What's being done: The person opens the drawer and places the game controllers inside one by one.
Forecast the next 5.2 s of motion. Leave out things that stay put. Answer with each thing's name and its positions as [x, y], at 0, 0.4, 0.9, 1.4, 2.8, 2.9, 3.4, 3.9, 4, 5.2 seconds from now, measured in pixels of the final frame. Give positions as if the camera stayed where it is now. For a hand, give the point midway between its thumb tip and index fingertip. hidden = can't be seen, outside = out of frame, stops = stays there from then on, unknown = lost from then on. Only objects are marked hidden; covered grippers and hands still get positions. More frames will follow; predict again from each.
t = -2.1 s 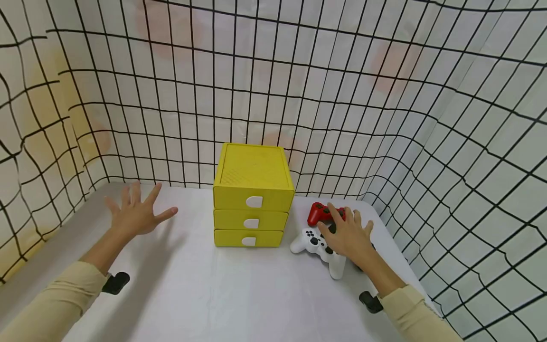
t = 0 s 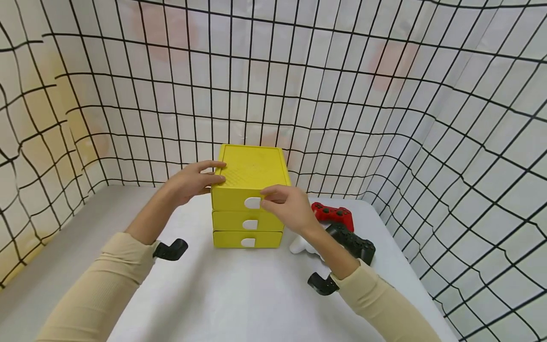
yellow drawer with white tab: [251, 200] [251, 200] [250, 200] [251, 200] [251, 224] [252, 227] [255, 244] stops
right hand: [264, 198] [262, 199] [262, 200] [262, 202] [264, 225] [265, 229] [267, 247] [268, 247] [272, 240] [334, 231]

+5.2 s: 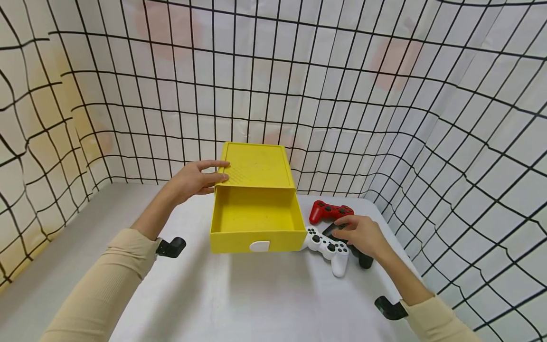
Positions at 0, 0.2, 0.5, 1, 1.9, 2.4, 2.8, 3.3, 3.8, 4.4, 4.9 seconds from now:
white game controller: [325, 246] [325, 246] [325, 246] [323, 246] [322, 245] [325, 236] [337, 213] [339, 190] [315, 178] [278, 189] [262, 202]
right hand: [337, 229] [339, 234] [341, 241] [335, 246] [331, 250] [335, 241] [347, 217] [351, 193] [328, 184] [292, 192] [276, 203]

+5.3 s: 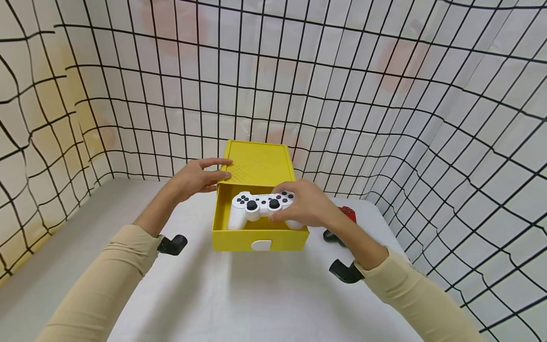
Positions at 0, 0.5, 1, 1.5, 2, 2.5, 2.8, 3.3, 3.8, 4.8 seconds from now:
yellow drawer with white tab: [260, 241] [260, 241] [260, 241] [260, 241] [260, 241] [260, 241] [260, 241] [260, 241] [260, 239] [258, 220]
right hand: [275, 209] [272, 208] [270, 210] [270, 212] [271, 208] [283, 207] [293, 218] [301, 224] [301, 220] [295, 199]

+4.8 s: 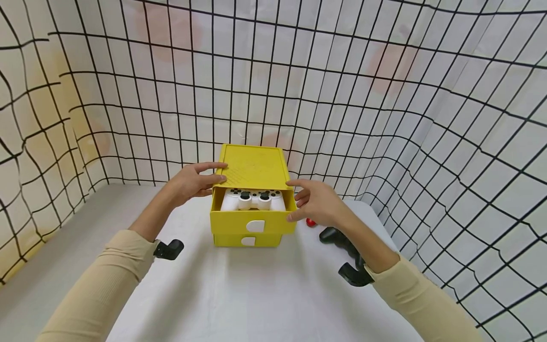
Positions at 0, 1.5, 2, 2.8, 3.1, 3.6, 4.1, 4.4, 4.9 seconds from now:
yellow drawer with white tab: [254, 222] [253, 205] [252, 199] stops
right hand: [289, 200] [287, 194] [288, 192] [286, 192] [286, 191] [269, 213] [261, 223] stops

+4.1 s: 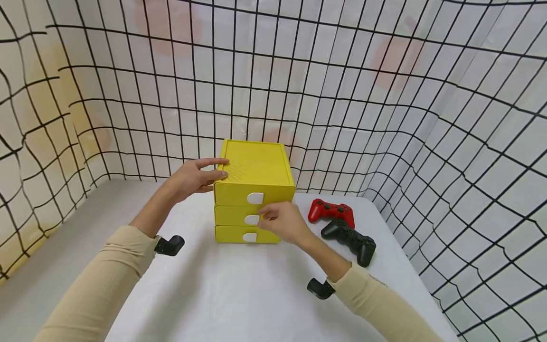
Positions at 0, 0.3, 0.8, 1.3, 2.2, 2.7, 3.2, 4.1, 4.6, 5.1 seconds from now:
yellow drawer with white tab: [251, 216] [251, 216] [251, 216] [251, 223] [252, 246] [253, 253] stops
right hand: [262, 220] [262, 219] [261, 219] [262, 224] [265, 248] [266, 256] [290, 244] [364, 234] [359, 239] [360, 240]

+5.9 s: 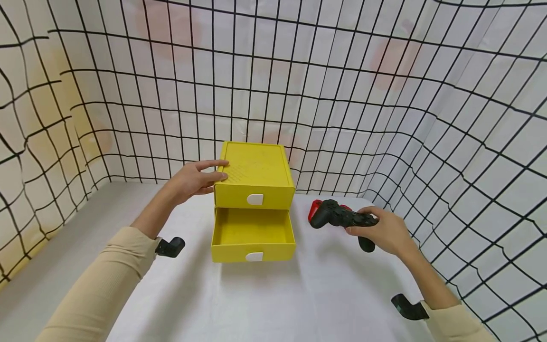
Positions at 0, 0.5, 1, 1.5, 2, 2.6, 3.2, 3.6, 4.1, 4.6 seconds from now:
black game controller: [345, 219] [324, 216] [303, 217] [290, 218] [273, 219] [264, 224] [258, 225] [254, 227] stops
right hand: [355, 221] [333, 219] [314, 219] [302, 220] [285, 221] [273, 222] [267, 224] stops

